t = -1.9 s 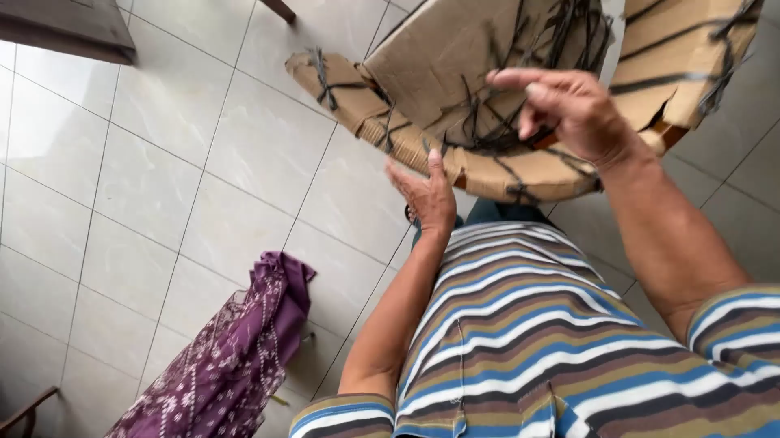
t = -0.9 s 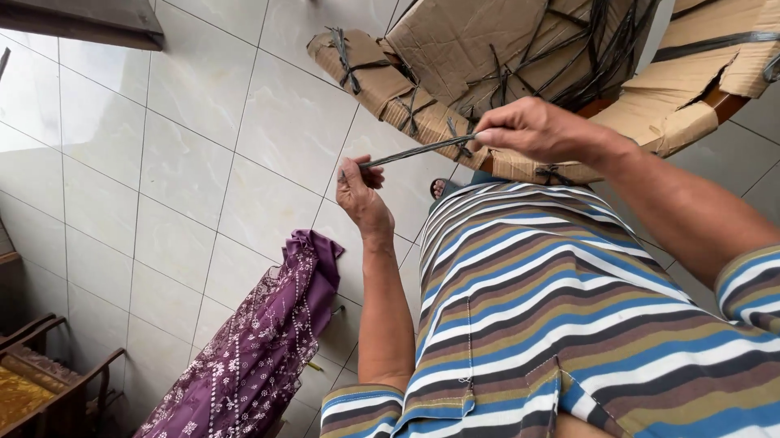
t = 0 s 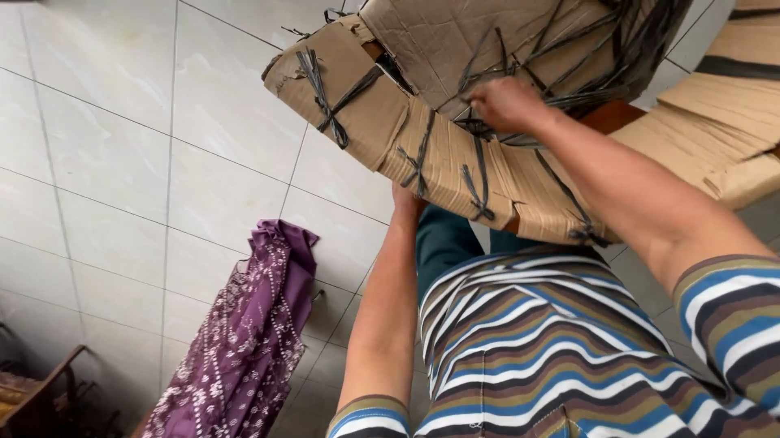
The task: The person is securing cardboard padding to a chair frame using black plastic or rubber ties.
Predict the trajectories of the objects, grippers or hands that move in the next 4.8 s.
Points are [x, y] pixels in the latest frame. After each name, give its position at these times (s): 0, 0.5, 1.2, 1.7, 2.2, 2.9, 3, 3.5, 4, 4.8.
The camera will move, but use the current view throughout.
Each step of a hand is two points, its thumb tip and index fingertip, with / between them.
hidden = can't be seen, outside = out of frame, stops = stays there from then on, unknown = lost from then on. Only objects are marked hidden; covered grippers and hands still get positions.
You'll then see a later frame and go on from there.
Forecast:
black plastic tie: [464, 107] [452, 110] [454, 141] [424, 230] [420, 249] [411, 238] [408, 243] [425, 236] [454, 213] [432, 208]
left hand: [400, 177]/[402, 184] [411, 178]/[417, 186] [379, 232]/[380, 254] [414, 250]/[426, 243] [429, 251]/[434, 247] [425, 242]/[427, 223] [423, 245]/[426, 226] [407, 238]/[414, 216] [430, 219]/[429, 215] [420, 209]/[423, 225]
right hand: [472, 103]/[468, 104] [462, 126]/[454, 130] [502, 109]/[512, 132] [434, 219]/[450, 220] [430, 232]/[432, 233] [417, 211]/[430, 217] [413, 213]/[426, 219] [424, 223]/[441, 230] [487, 184]/[487, 199] [432, 214]/[432, 196]

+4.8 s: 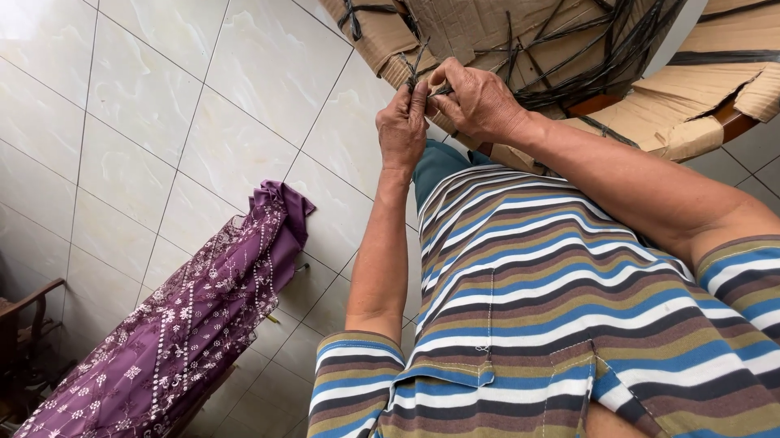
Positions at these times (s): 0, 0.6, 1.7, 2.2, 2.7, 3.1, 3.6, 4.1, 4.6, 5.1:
black plastic tie: [434, 92] [425, 102] [437, 113] [437, 109] [441, 104] [456, 92] [436, 84] [433, 85] [433, 90] [430, 91]
left hand: [423, 88]/[423, 110] [414, 78]/[429, 93] [436, 112]/[430, 129] [423, 122]/[427, 135] [412, 122]/[425, 131] [435, 102]/[435, 89] [445, 93]/[446, 104] [442, 91]/[433, 115] [438, 90]/[438, 88] [434, 91]/[437, 92]
right hand: [433, 99]/[435, 81] [424, 112]/[422, 102] [436, 106]/[439, 114] [449, 87]/[456, 86] [475, 76]/[481, 81] [502, 62]/[513, 70] [438, 60]/[433, 68] [446, 77]/[452, 85] [456, 77]/[463, 80] [443, 88]/[437, 92]

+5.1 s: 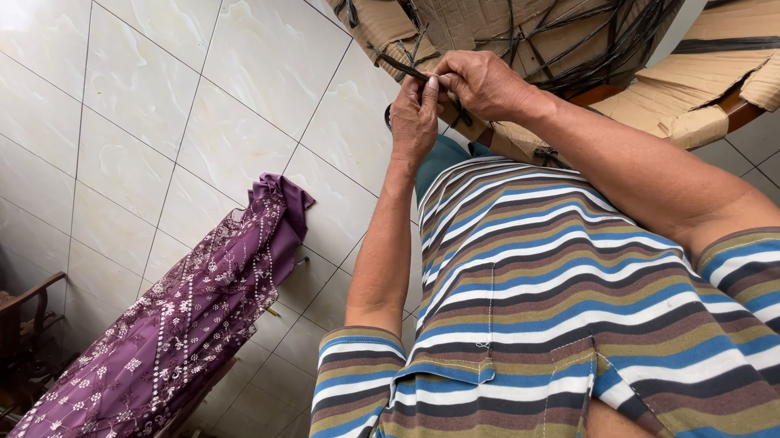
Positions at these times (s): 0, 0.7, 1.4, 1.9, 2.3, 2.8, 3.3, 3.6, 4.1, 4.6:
left hand: [433, 80]/[436, 81] [436, 95]/[414, 67] [426, 95]/[418, 71] [437, 96]/[429, 92] [428, 102]/[429, 103] [413, 113]/[414, 120] [402, 39]/[348, 43] [393, 39]/[350, 46] [385, 39]/[347, 51] [380, 34]/[341, 52]
right hand: [442, 77]/[436, 81] [440, 78]/[447, 77] [439, 88]/[442, 94] [438, 85]/[441, 94] [434, 85]/[439, 89] [477, 40]/[481, 51] [573, 91]/[576, 99] [562, 111]/[564, 115] [571, 69]/[583, 48] [567, 46]/[589, 30]

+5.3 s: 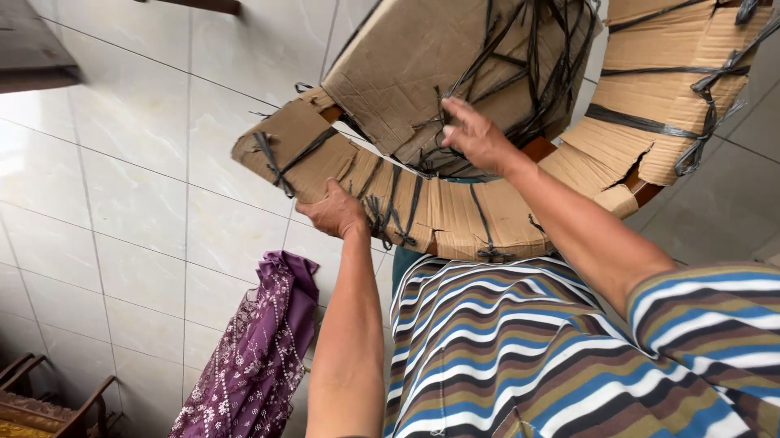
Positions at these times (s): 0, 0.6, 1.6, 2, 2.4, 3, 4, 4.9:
black plastic tie: [440, 116] [374, 191] [352, 258] [347, 262] [370, 236] [391, 218] [376, 128] [359, 129]
left hand: [330, 181]/[303, 196] [338, 204]/[279, 200] [346, 275]/[352, 276] [322, 272]/[330, 278] [334, 239]/[340, 245] [349, 223]/[351, 233] [326, 192]/[332, 200] [297, 187]/[303, 203]
right hand: [447, 129]/[445, 99] [429, 203]/[392, 151] [359, 263]/[350, 228] [370, 248]/[374, 256] [404, 230]/[408, 235] [433, 205]/[435, 209] [389, 122]/[391, 125] [376, 112]/[391, 126]

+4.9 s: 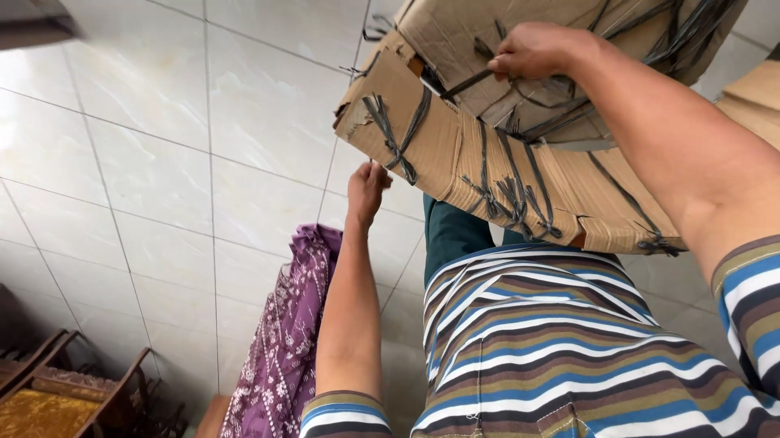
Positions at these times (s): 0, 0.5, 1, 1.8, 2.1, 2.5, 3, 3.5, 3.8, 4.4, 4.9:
black plastic tie: [461, 86] [455, 138] [435, 189] [418, 194] [404, 208] [399, 204] [417, 183] [410, 193] [416, 182] [427, 179] [421, 178]
left hand: [377, 164]/[383, 182] [385, 238]/[390, 246] [436, 202]/[433, 180] [420, 199]/[430, 191] [400, 211]/[410, 200] [407, 202]/[416, 200] [416, 180]/[413, 196] [405, 165]/[399, 192] [407, 160]/[406, 169] [432, 182]/[421, 179] [420, 186]/[413, 188]
right hand: [490, 64]/[504, 81] [525, 131]/[523, 147] [434, 221]/[441, 222] [423, 184]/[429, 194] [419, 192]/[430, 200] [411, 202]/[424, 211] [423, 194]/[412, 158] [414, 197]/[415, 188] [427, 181]/[444, 195] [426, 186]/[434, 195] [427, 180]/[434, 194]

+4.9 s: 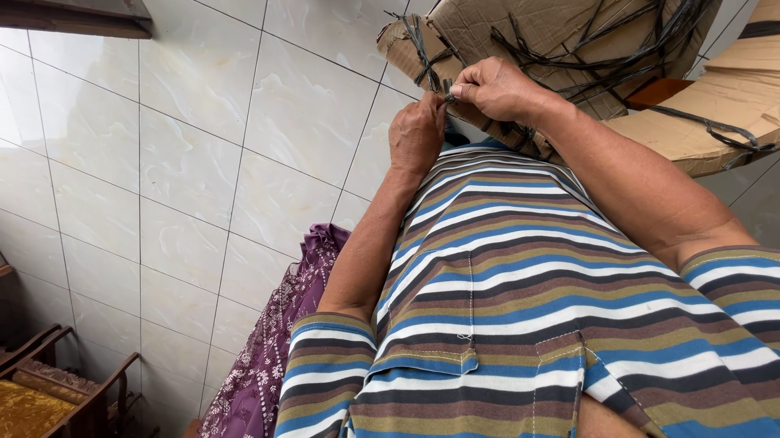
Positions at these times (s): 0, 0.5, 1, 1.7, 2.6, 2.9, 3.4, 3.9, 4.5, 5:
black plastic tie: [446, 92] [453, 93] [452, 99] [451, 99] [462, 87] [455, 74] [447, 76] [450, 68] [449, 77] [448, 82]
left hand: [445, 104]/[438, 108] [455, 95]/[447, 107] [453, 104]/[443, 109] [430, 115]/[430, 127] [463, 89]/[461, 90] [461, 88]/[459, 94] [453, 79]/[450, 84] [454, 92]/[444, 65] [453, 94]/[447, 70] [449, 96]/[441, 70]
right hand: [452, 89]/[457, 104] [453, 86]/[456, 98] [449, 89]/[455, 96] [466, 73]/[478, 78] [458, 68]/[471, 88] [462, 73]/[457, 81] [454, 87]/[453, 86] [458, 77]/[460, 75] [457, 78]/[451, 79] [457, 86]/[446, 80]

